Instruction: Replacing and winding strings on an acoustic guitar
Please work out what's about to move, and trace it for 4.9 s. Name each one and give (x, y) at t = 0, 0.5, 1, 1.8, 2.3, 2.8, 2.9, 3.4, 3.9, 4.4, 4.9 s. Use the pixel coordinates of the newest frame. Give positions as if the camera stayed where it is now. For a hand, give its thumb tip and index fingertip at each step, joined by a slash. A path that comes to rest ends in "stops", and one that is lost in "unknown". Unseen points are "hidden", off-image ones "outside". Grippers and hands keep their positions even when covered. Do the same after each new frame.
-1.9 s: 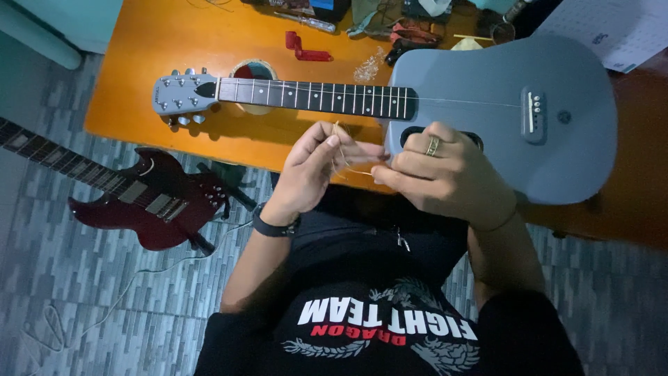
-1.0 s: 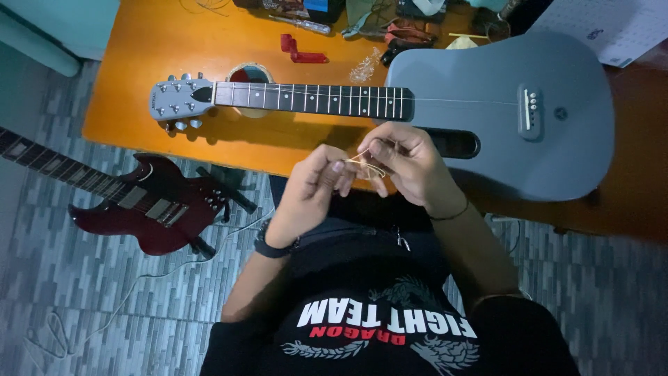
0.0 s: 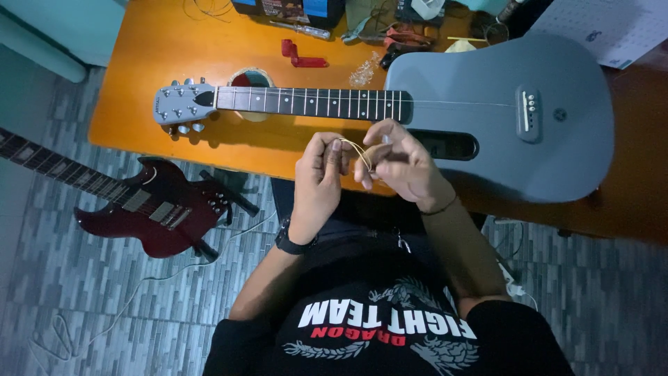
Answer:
coiled bronze guitar string: (357, 153) (368, 144) (372, 165) (353, 147) (364, 144) (369, 160) (369, 162) (345, 147) (366, 144) (359, 169) (353, 192)
left hand: (335, 143)/(349, 146) (347, 148)/(357, 151) (373, 180)/(370, 174) (344, 142)/(346, 133) (364, 172)/(358, 136) (366, 188)/(362, 182) (369, 194)/(366, 185) (335, 142)/(329, 150) (354, 154)/(353, 147) (361, 207)/(370, 190) (364, 220)/(368, 220)
right hand: (377, 171)/(364, 136) (401, 133)/(385, 138) (394, 137)/(381, 138) (372, 152)/(358, 146) (396, 132)/(381, 129) (398, 140)/(388, 134) (397, 143)/(386, 137) (373, 154)/(361, 147) (401, 131)/(389, 125) (375, 139)/(366, 137) (350, 161)/(346, 163)

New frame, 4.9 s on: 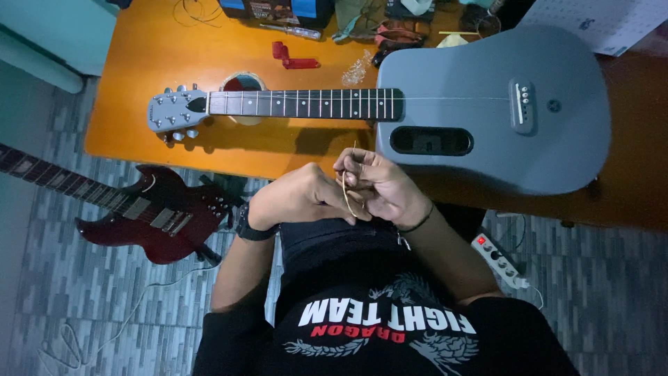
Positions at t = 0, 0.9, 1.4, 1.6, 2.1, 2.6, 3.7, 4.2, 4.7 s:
coiled bronze guitar string: (348, 192) (350, 195) (348, 188) (342, 182) (314, 181) (318, 149) hidden hidden hidden
left hand: (358, 221)/(362, 221) (363, 214)/(363, 222) (372, 208)/(358, 206) (359, 199)/(349, 196) (321, 184)/(315, 172) (326, 169)/(328, 168) outside outside (205, 86)/(204, 82)
right hand: (344, 161)/(340, 163) (355, 160)/(342, 167) (360, 157)/(355, 160) (376, 157)/(366, 152) (333, 188)/(326, 195) (341, 137)/(335, 129) (276, 4)/outside (281, 22)/(281, 17) (350, 103)/(348, 96)

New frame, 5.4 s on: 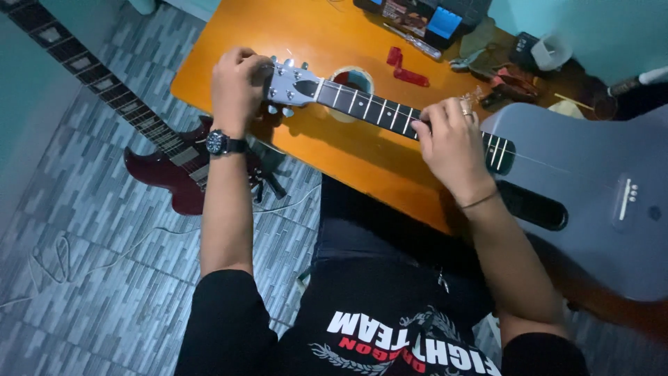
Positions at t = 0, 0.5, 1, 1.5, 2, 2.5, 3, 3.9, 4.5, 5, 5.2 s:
thin bronze guitar string: (412, 117) (427, 121) (427, 123) (428, 125) (434, 126) (436, 126) (437, 129) (434, 124) (416, 129) (470, 87) (557, 98)
left hand: (271, 75)/(268, 64) (259, 55)/(258, 46) (258, 52)/(253, 49) (252, 68)/(258, 68) (266, 65)/(266, 67) (249, 77)/(266, 66) (267, 75)/(266, 74) (255, 70)/(256, 66) (354, 86)/(364, 92) (353, 11)/outside (494, 84)/(462, 35)
right hand: (415, 124)/(424, 119) (278, 50)/(273, 35) (269, 74)/(276, 67) (278, 71)/(274, 76) (278, 74)/(276, 82) (276, 74)/(277, 81) (276, 75)/(279, 77) (261, 74)/(270, 75) (356, 66)/(360, 29) (590, 175)/(585, 169) (602, 161)/(597, 150)

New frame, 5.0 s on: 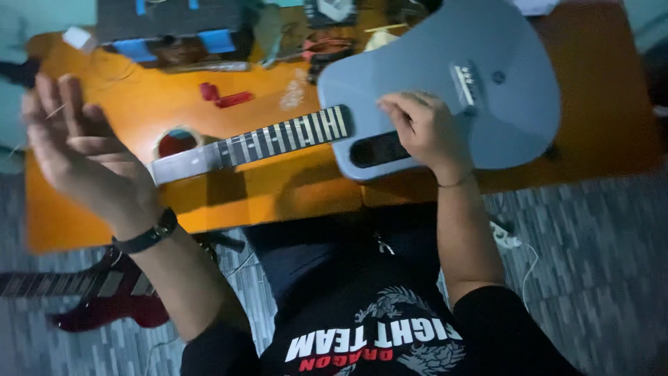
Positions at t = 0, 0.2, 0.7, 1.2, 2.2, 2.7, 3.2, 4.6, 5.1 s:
thin bronze guitar string: (261, 89) (340, 48) (337, 67) (334, 103) stops
dark pin-pulling pliers: hidden hidden hidden (554, 109) (481, 96) (479, 96) (480, 96) (474, 94) (564, 101)
left hand: (37, 130)/(34, 92) (235, 95)/(180, 71) (448, 88)/(447, 68) (446, 82)/(461, 73) (455, 80)/(465, 87) (460, 78)/(468, 83) (468, 81)/(476, 79) (463, 81)/(471, 77) (456, 77)/(472, 74)
right hand: (384, 108)/(381, 104) (391, 88)/(386, 79) (564, 84)/(557, 69) (575, 106)/(556, 107) (498, 104)/(478, 107) (501, 117)/(502, 123) (497, 113)/(494, 122) (490, 106)/(478, 94) (565, 101)/(566, 76)

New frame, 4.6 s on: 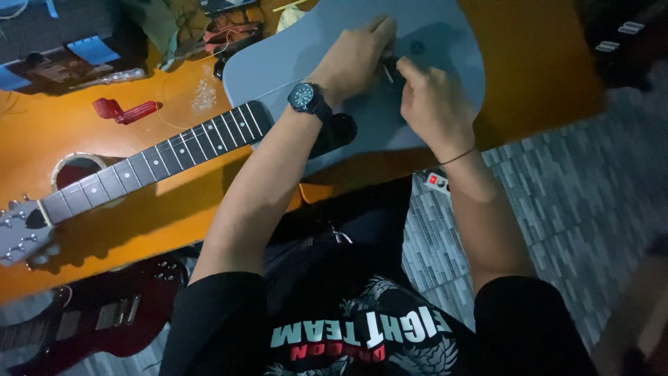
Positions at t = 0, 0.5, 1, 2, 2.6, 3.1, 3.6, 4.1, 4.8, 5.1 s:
thin bronze guitar string: (256, 98) (256, 98) (251, 101) (212, 129) (204, 99) (212, 92) (150, 144) (144, 133) (131, 204) (198, 240)
white bridge pin: hidden hidden (401, 55) (288, 116) outside hidden hidden hidden hidden hidden
dark pin-pulling pliers: (394, 66) (486, 60) (486, 75) hidden hidden hidden hidden hidden hidden hidden
left hand: (383, 52)/(389, 47) (373, 49)/(389, 44) (386, 49)/(397, 43) (282, 121)/(282, 109) (205, 147)/(206, 150) (191, 146)/(193, 153) (192, 160)/(185, 177) (96, 246)/(132, 220) (118, 301)/(126, 227) (124, 304)/(147, 269)
right hand: (412, 77)/(398, 65) (486, 60)/(484, 32) (483, 75)/(485, 73) (302, 113)/(301, 109) outside outside/(206, 30) (226, 201)/(239, 207) (184, 210)/(159, 202) (165, 248)/(141, 232) (165, 259)/(165, 249)

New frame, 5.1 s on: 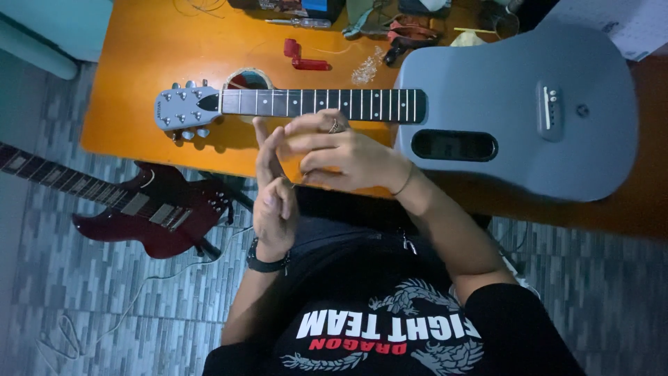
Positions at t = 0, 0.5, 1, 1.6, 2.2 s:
thin bronze guitar string: (292, 184) (348, 58) (355, 150) (347, 159) (350, 180)
left hand: (281, 196)/(297, 180) (319, 192)/(286, 129) (316, 182)/(325, 204) (345, 181)/(355, 176) (337, 176)/(359, 178)
right hand: (304, 180)/(306, 172) (327, 167)/(342, 167) (371, 131)/(368, 129) (344, 191)/(356, 190) (391, 184)/(390, 182)

